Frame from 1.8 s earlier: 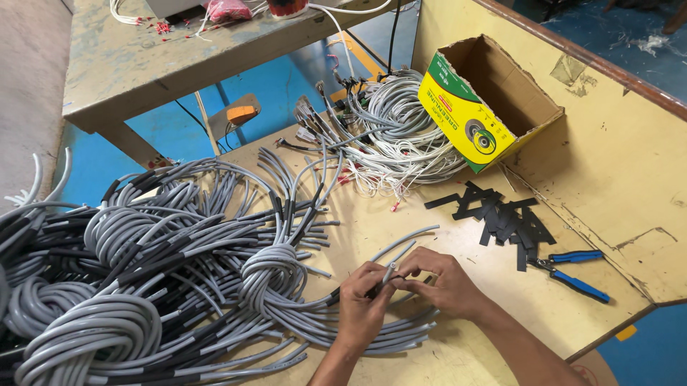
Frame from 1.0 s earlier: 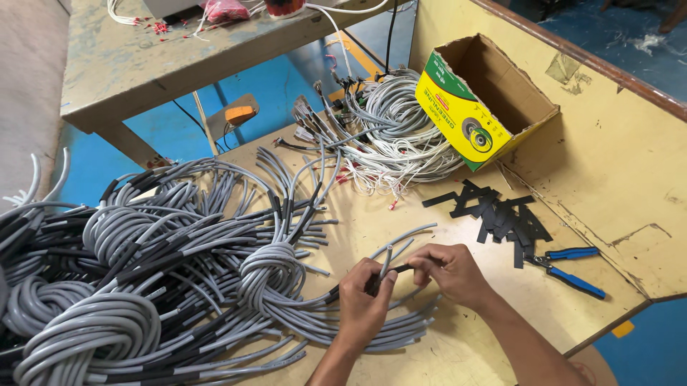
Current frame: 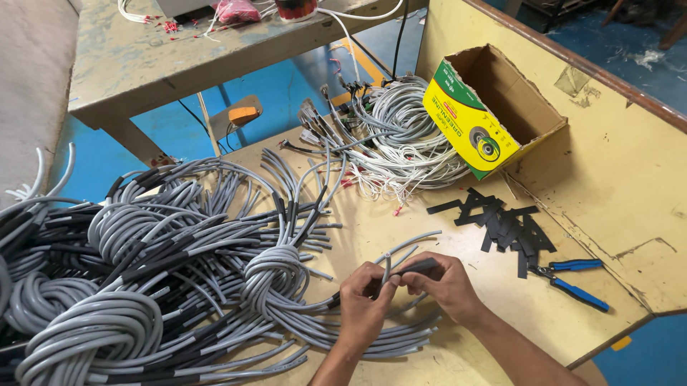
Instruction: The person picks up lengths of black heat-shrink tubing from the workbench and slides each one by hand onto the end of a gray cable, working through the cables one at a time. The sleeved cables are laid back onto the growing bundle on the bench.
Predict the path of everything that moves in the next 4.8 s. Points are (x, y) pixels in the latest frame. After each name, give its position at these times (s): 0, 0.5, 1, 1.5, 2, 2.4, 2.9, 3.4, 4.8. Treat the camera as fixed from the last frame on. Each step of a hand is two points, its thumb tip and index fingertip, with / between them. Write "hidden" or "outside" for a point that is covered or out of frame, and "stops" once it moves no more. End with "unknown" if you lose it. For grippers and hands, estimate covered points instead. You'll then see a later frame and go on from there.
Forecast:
black heat-shrink tubing piece: (419, 266) (450, 248) (452, 250) (427, 260) (409, 282) (410, 272) (367, 282) (343, 291) (343, 291)
gray cable: (386, 272) (404, 271) (403, 266) (408, 276) (424, 276) (423, 263) (407, 258) (407, 251) (407, 251)
gray cable: hidden (414, 305) (414, 305) (414, 305) (414, 305) (414, 305) (414, 305) (413, 290) (396, 273)
left hand: (397, 278)/(393, 281) (396, 276)/(397, 271) (394, 276)/(392, 270) (401, 281)/(402, 277) (395, 278)/(398, 273) (402, 281)/(402, 267) (350, 289)/(353, 280) (399, 300)/(396, 296) (394, 284)/(394, 274)
right hand: (408, 277)/(404, 271) (439, 252)/(433, 251) (436, 255)/(433, 251) (427, 266)/(421, 251) (402, 296)/(395, 289) (425, 257)/(416, 256) (442, 234)/(431, 232) (439, 239)/(434, 223) (465, 229)/(468, 229)

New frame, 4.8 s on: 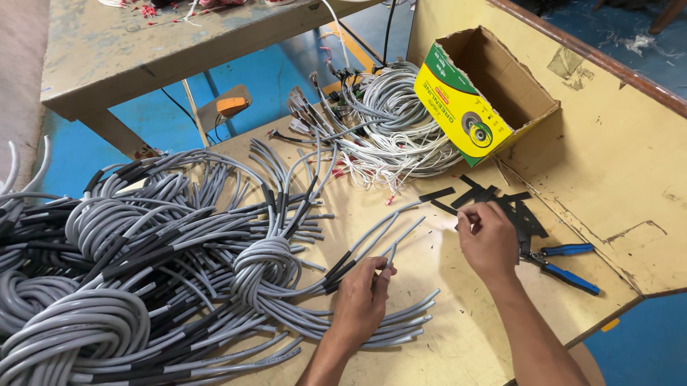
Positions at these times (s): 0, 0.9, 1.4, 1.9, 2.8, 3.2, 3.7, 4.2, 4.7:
black heat-shrink tubing piece: (472, 219) (403, 258) (404, 262) (403, 261) (401, 259) (406, 267) (396, 273) stops
left hand: (388, 273)/(387, 263) (391, 278)/(384, 268) (386, 274)/(387, 265) (386, 274)/(385, 267) (391, 277)/(386, 267) (387, 271)/(384, 265) (398, 282)/(392, 266) (396, 283)/(393, 270) (394, 278)/(390, 263)
right hand: (458, 217)/(461, 217) (399, 267)/(401, 266) (400, 268)/(398, 265) (399, 274)/(392, 262) (403, 269)/(394, 263) (401, 271)/(398, 270) (403, 267)/(406, 280) (398, 275)/(393, 274) (399, 272)/(392, 271)

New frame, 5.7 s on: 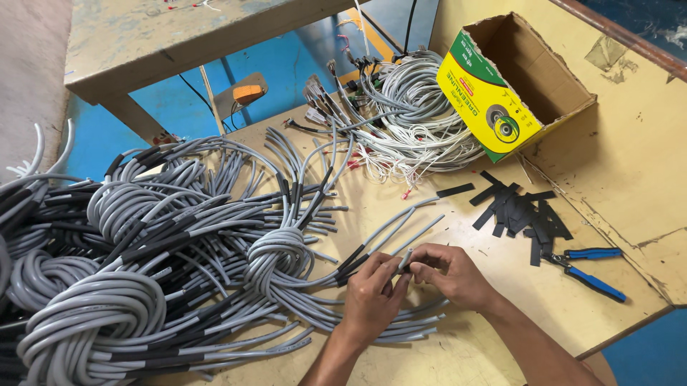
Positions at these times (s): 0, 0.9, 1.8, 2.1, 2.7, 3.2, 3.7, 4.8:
black heat-shrink tubing piece: (408, 268) (420, 272) (405, 266) (415, 262) (417, 255) (444, 245) (447, 242) (410, 271)
gray cable: (403, 263) (420, 265) (392, 260) (392, 255) (380, 258) (395, 258) (411, 256) (428, 263)
left hand: (407, 277)/(402, 261) (404, 279)/(406, 266) (401, 269)/(401, 260) (400, 266)/(398, 261) (396, 263)/(394, 264) (401, 265)/(405, 258) stops
right hand: (413, 269)/(409, 268) (415, 277)/(418, 267) (411, 278)/(404, 269) (416, 267)/(415, 261) (417, 268)/(410, 254) (435, 249)/(432, 248) (440, 244)/(436, 243) (408, 276)/(403, 273)

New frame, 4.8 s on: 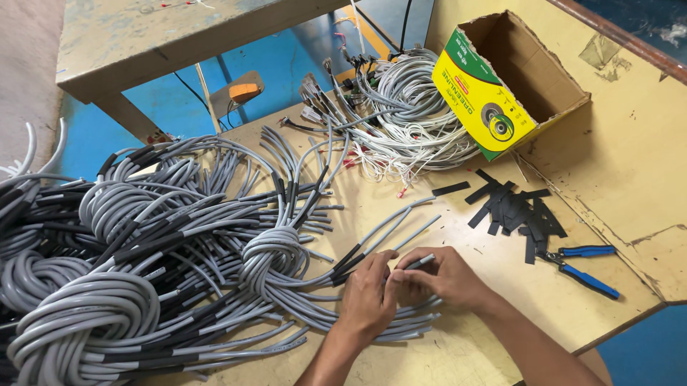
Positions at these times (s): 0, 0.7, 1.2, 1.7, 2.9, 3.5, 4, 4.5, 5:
black heat-shrink tubing piece: (406, 269) (375, 264) (340, 281) stops
black heat-shrink tubing piece: hidden hidden hidden (479, 222) (421, 253) (422, 250) (425, 255) (429, 254) (447, 236)
gray cable: (422, 262) (415, 247) (421, 235) stops
gray cable: (421, 304) (421, 304) (427, 301) (399, 257) (397, 256) (392, 255) (394, 258) (393, 256) (409, 255)
left hand: (397, 269)/(394, 253) (368, 268)/(368, 267) (416, 311)/(411, 299) (400, 268)/(397, 270) (404, 271)/(404, 272) (405, 270)/(398, 263) (401, 271)/(396, 271) (400, 268)/(390, 269) (399, 268)/(401, 262)
right hand: (404, 275)/(399, 272) (441, 228)/(432, 228) (459, 214)/(458, 195) (479, 233)/(476, 222) (435, 236)/(436, 235) (414, 262)/(409, 254) (412, 263)/(408, 259) (410, 258)/(410, 260) (436, 238)/(432, 241)

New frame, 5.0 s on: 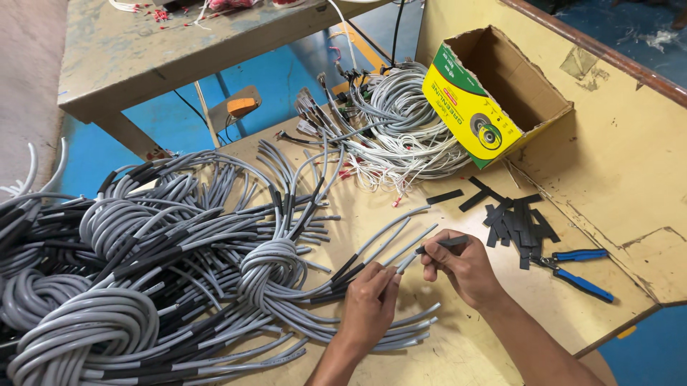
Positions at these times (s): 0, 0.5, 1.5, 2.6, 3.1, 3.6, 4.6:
black heat-shrink tubing piece: (442, 243) (436, 252) (407, 266) (353, 285) (325, 299) stops
black heat-shrink tubing piece: (473, 200) (473, 200) (473, 200) (473, 200) (473, 200) (472, 201) (428, 248)
gray cable: hidden hidden hidden (411, 318) (413, 317) (398, 268) (389, 267)
left hand: (396, 276)/(398, 271) (401, 279)/(400, 272) (388, 272)/(388, 267) (354, 291)/(343, 296) (399, 328)/(391, 323) (390, 283)/(388, 279) (393, 280)/(392, 273)
right hand: (432, 246)/(429, 249) (421, 266)/(417, 261) (400, 274)/(395, 272) (426, 239)/(417, 239) (429, 232)/(425, 211) (475, 223)/(467, 200) (442, 235)/(445, 233)

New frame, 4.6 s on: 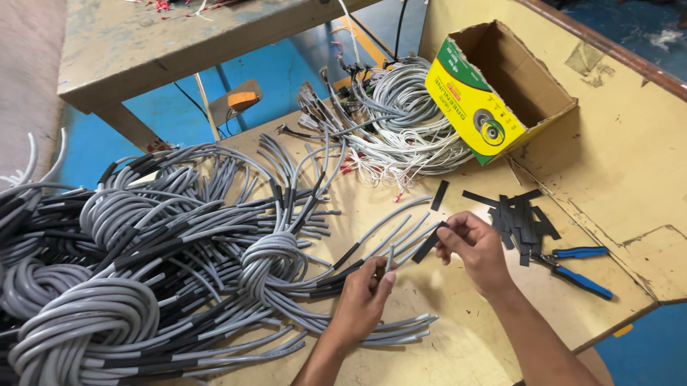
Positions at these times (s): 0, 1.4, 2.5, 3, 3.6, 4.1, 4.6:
black heat-shrink tubing piece: (428, 243) (397, 275) (405, 275) (404, 275) (407, 281) (412, 283) (396, 273)
gray cable: (389, 263) (382, 271) (394, 276) (394, 275) (401, 288) (403, 291) (382, 271)
left hand: (393, 275)/(392, 268) (397, 285)/(398, 270) (401, 287)/(396, 271) (401, 286)/(396, 271) (402, 291)/(399, 274) (397, 286)/(399, 279) (394, 279)/(393, 272)
right hand: (442, 231)/(445, 229) (407, 277)/(389, 281) (403, 275)/(409, 284) (407, 276)/(411, 284) (409, 281)/(411, 281) (410, 279)/(412, 273) (400, 285)/(395, 276)

